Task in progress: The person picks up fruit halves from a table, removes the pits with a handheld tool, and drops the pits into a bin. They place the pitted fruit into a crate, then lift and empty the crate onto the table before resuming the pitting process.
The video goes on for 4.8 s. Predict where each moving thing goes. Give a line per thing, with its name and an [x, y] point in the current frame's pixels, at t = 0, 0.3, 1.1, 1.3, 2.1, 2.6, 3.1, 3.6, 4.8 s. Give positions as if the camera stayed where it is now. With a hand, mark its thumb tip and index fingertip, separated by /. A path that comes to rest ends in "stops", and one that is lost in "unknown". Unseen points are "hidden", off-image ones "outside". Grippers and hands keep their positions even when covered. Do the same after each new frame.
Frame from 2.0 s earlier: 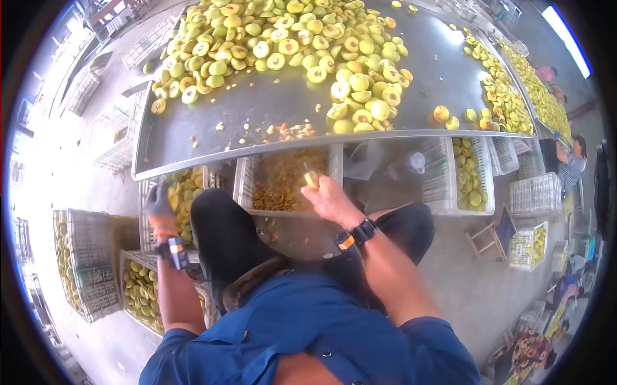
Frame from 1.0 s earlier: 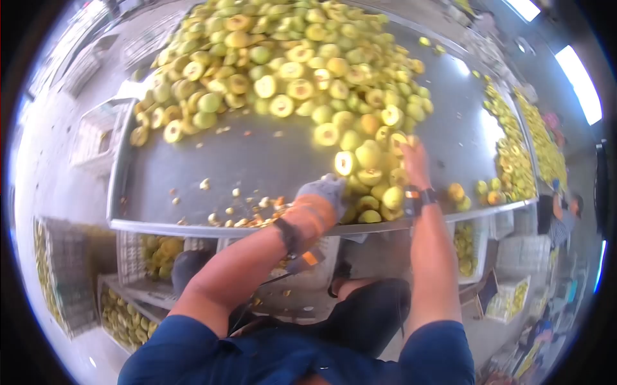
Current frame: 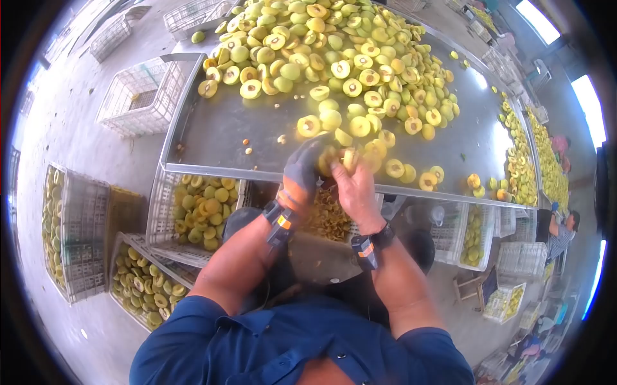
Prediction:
yellow-handled pitting tool: [349, 159] [343, 170] [354, 190] [349, 190] [355, 211] [359, 226] [344, 221] [394, 182] [372, 207]
yellow-green fruit half: [327, 160] [320, 161] [342, 176] [342, 171] [356, 191] [287, 186] hidden hidden hidden
yellow-green fruit half: hidden hidden hidden hidden hidden [338, 168] [342, 167] [364, 183] [353, 193]
left hand: [328, 155]/[329, 136] [327, 150]/[330, 139] [345, 171]/[346, 152] [342, 165]/[337, 151] [356, 187]/[361, 178] [278, 178]/[282, 160] [347, 174]/[354, 154] [369, 181]/[366, 169] [359, 187]/[356, 176]
right hand: [333, 161]/[334, 149] [336, 179]/[339, 171] [349, 199]/[344, 190] [346, 199]/[345, 191] [344, 226]/[344, 229] [353, 241]/[361, 246] [349, 236]/[350, 232] [386, 190]/[380, 188] [369, 220]/[369, 207]

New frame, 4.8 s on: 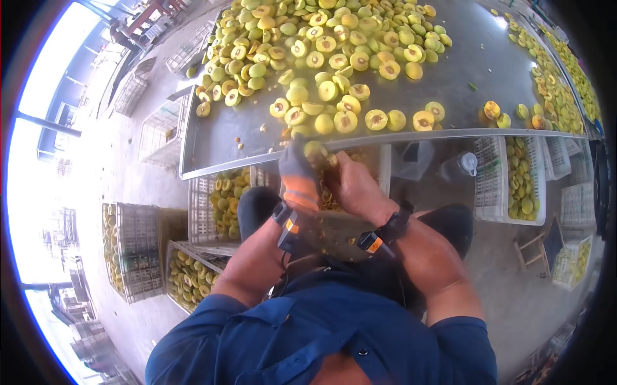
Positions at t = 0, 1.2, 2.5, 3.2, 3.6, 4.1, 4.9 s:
yellow-handled pitting tool: [331, 160] [326, 165] [334, 185] [331, 162] [336, 153] [344, 144] [347, 147]
yellow-green fruit half: [315, 152] [317, 154] [264, 164] hidden hidden hidden hidden
yellow-green fruit half: hidden hidden hidden hidden hidden [320, 104] [336, 137]
left hand: [311, 145]/[307, 135] [306, 139]/[315, 144] [263, 157]/[255, 144] [319, 110]/[314, 107] [323, 103]/[303, 95] [321, 106]/[316, 96] [335, 136]/[328, 124]
right hand: [329, 174]/[331, 162] [327, 182]/[332, 178] [328, 196]/[336, 202] [325, 173]/[330, 168] [331, 163]/[334, 156] [343, 152]/[347, 147] [339, 159]/[337, 154]

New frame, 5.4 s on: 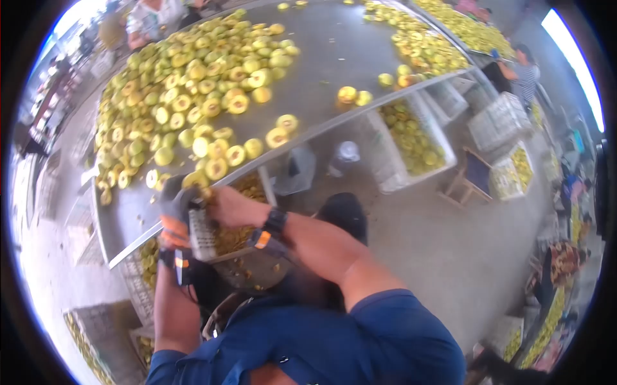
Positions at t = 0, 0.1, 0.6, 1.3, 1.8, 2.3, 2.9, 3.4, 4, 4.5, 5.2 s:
yellow-handled pitting tool: [207, 195] [205, 200] [201, 225] [208, 223] [217, 221] [219, 201] [212, 202] [208, 211] [203, 223] [216, 224] [225, 189]
yellow-green fruit half: [197, 195] [192, 195] [201, 208] [191, 214] hidden hidden hidden hidden hidden hidden hidden
yellow-green fruit half: hidden hidden [181, 191] [181, 191] [181, 191] [189, 183] [199, 199] [201, 201] [199, 203] [137, 248] hidden
left hand: [195, 195]/[191, 180] [189, 195]/[185, 180] [200, 204]/[197, 192] [183, 205]/[186, 200] [133, 233]/[132, 235] [191, 174]/[187, 166] [203, 196]/[199, 182] [197, 198]/[190, 182] [196, 200]/[187, 185] [121, 235]/[123, 229] [211, 173]/[205, 160]
right hand: [210, 213]/[207, 208] [206, 213]/[202, 209] [199, 242]/[210, 245] [213, 235]/[215, 226] [224, 227]/[226, 220] [222, 209]/[226, 203] [211, 214]/[208, 204] [206, 225]/[205, 224] [204, 239]/[212, 238] [215, 238]/[224, 239] [221, 198]/[221, 197]

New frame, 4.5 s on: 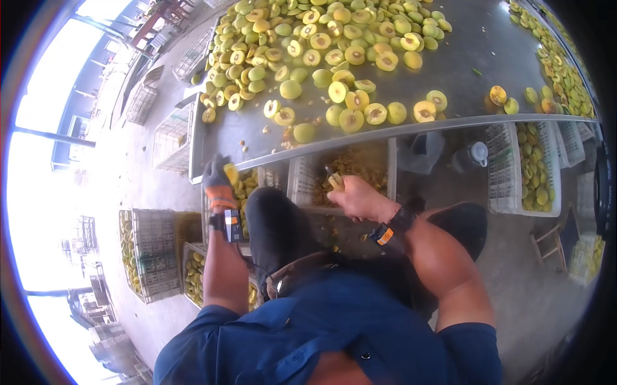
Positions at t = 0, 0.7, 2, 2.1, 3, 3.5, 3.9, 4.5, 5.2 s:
yellow-handled pitting tool: [335, 181] [360, 147] [337, 152] [336, 154] [323, 180] [323, 184] [342, 183] [342, 181] [328, 171]
yellow-green fruit half: [351, 120] [345, 123] [330, 139] [327, 140] [327, 160] [315, 151] hidden hidden hidden
yellow-green fruit half: [305, 133] [305, 133] [305, 133] [305, 133] [305, 133] [305, 133] [305, 133] [298, 124] [311, 158]
left hand: [216, 157]/[220, 152] [345, 124]/[341, 108] [320, 138]/[317, 128] [318, 138]/[316, 127] [325, 147]/[326, 146] [313, 155]/[300, 134] [224, 164]/[219, 161] [299, 125]/[298, 116] [305, 162]/[311, 153]
right hand: [330, 195]/[339, 200] [352, 156]/[351, 154] [330, 166]/[325, 159] [329, 167]/[326, 159] [314, 196]/[317, 202] [320, 209]/[327, 212] [340, 196]/[349, 201] [343, 194]/[354, 198] [320, 184]/[324, 190]

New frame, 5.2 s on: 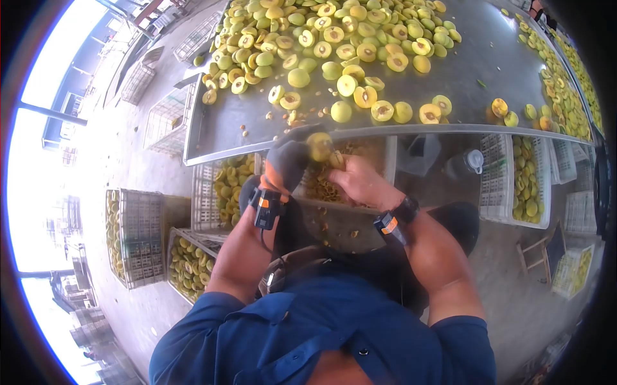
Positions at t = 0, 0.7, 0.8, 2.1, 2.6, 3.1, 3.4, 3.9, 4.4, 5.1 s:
yellow-handled pitting tool: [336, 161] [336, 165] [336, 164] [332, 162] [337, 156] [337, 158] [339, 158] [339, 159] [339, 159] [328, 172]
yellow-green fruit half: [319, 146] [316, 156] [318, 154] [318, 154] [324, 144] [328, 140] [330, 139] [332, 141] [334, 141] [314, 148]
left hand: [312, 150]/[319, 141] [319, 159]/[318, 137] [319, 160]/[317, 134] [316, 155]/[317, 132] [321, 143]/[320, 127] [315, 127]/[317, 125] [327, 133]/[326, 125] [330, 139]/[332, 126] [330, 137]/[334, 122] [309, 144]/[315, 130]
right hand: [327, 173]/[331, 179] [334, 177]/[338, 167] [333, 174]/[338, 164] [329, 176]/[325, 166] [329, 172]/[324, 165] [328, 173]/[323, 168] [331, 173]/[328, 173] [329, 172]/[329, 170] [329, 179]/[330, 181] [320, 190]/[327, 196]

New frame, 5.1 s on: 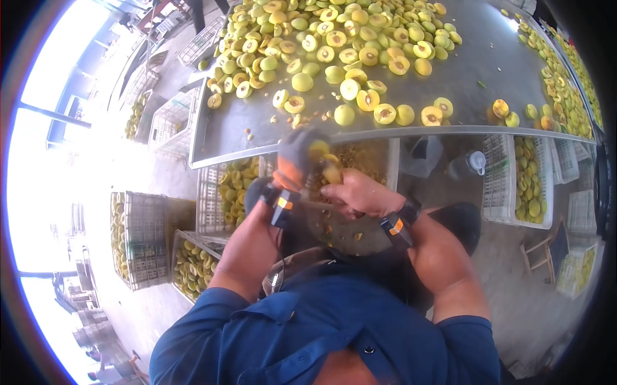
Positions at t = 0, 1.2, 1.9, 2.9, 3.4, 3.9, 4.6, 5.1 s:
yellow-handled pitting tool: [332, 173] [364, 141] [363, 146] [345, 164] [354, 161] [363, 150] [411, 113] [502, 106]
yellow-green fruit half: [344, 116] [352, 113] [345, 123] [347, 144] hidden hidden hidden hidden
yellow-green fruit half: [350, 90] [350, 90] [350, 90] [350, 90] [350, 90] [352, 88] [391, 112] [493, 114]
left hand: [314, 147]/[319, 133] [360, 124]/[350, 110] [344, 128]/[349, 110] [342, 146]/[344, 124] [249, 141]/[244, 136] [354, 94]/[346, 78] [380, 121]/[381, 108] [411, 109]/[411, 93]
right hand: [324, 191]/[331, 197] [356, 149]/[354, 150] [353, 155]/[348, 155] [337, 181]/[344, 186] [350, 172]/[355, 176] [354, 159]/[353, 162] [397, 114]/[399, 116] [496, 110]/[502, 115]

